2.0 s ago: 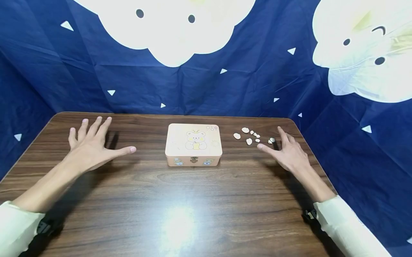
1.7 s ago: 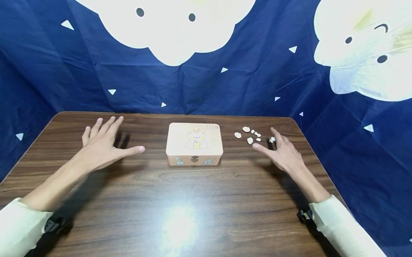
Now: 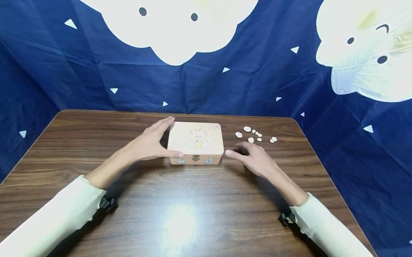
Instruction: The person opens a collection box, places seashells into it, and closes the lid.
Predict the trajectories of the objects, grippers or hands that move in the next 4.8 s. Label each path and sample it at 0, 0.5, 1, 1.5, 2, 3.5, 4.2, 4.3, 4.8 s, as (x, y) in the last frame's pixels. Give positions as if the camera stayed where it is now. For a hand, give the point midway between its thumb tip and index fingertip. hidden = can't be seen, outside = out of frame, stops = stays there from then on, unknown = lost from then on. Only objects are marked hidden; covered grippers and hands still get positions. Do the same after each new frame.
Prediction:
right hand: (226, 149) (217, 156) (212, 163) (203, 165) (195, 160) (191, 163) (191, 156) (192, 157) (207, 151)

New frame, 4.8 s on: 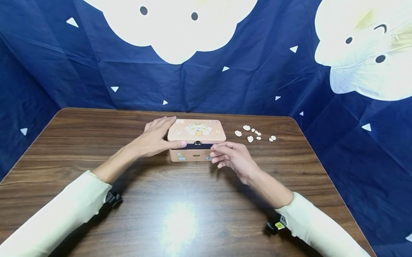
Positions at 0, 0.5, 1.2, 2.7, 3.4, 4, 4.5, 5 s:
left hand: (174, 130) (173, 128) (173, 124) (168, 114) (163, 108) (165, 110) (165, 113) (165, 115)
right hand: (207, 149) (222, 139) (217, 132) (219, 115) (218, 110) (218, 112) stops

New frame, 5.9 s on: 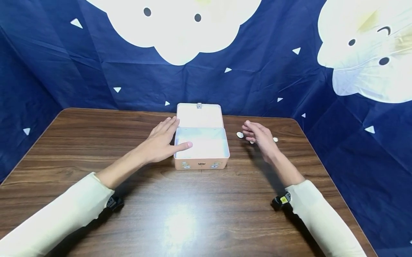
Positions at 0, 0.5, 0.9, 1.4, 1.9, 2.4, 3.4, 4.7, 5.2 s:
small white seashell: (276, 139) (276, 139) (276, 139) (276, 139) (276, 139) (276, 139) (275, 139) (277, 129) (266, 128)
left hand: (178, 131) (180, 137) stops
right hand: (241, 122) (252, 125) (261, 126) (270, 128) (276, 135) (273, 141) (271, 141) (273, 131) (262, 129)

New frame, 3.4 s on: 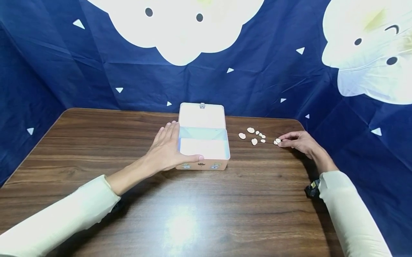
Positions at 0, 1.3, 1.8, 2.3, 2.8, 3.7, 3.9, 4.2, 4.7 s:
small white seashell: (278, 141) (280, 131) (269, 129) (261, 127) (249, 127) (227, 127) (223, 127) (218, 127) (209, 127)
right hand: (274, 142) (276, 132) (264, 130) (256, 128) (244, 128) (221, 129) (217, 129) (212, 129) (203, 129)

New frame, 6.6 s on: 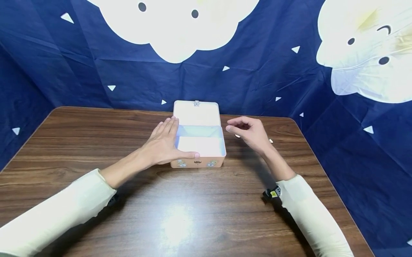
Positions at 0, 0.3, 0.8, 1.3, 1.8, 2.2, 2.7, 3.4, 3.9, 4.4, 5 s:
larger white seashell: (250, 140) (250, 140) (250, 140) (250, 140) (250, 140) (250, 140) (249, 141) (249, 139) (246, 137) (241, 133) (234, 132)
right hand: (223, 125) (232, 128) (241, 133) (245, 138) (245, 142) (244, 143) (244, 144) (243, 142) (241, 139) (236, 135) (228, 133)

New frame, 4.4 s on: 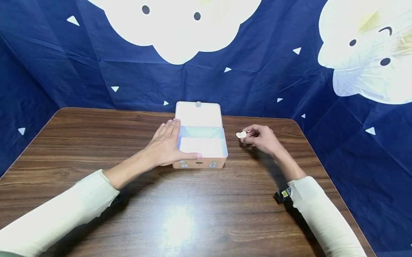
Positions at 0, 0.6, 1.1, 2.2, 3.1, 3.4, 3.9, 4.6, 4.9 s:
larger white seashell: (243, 134) (236, 132) (232, 130) (214, 126) (202, 130) (201, 132) hidden hidden hidden
right hand: (237, 136) (230, 134) (226, 131) (208, 128) (195, 131) (194, 132) (194, 133) (203, 128) (218, 125)

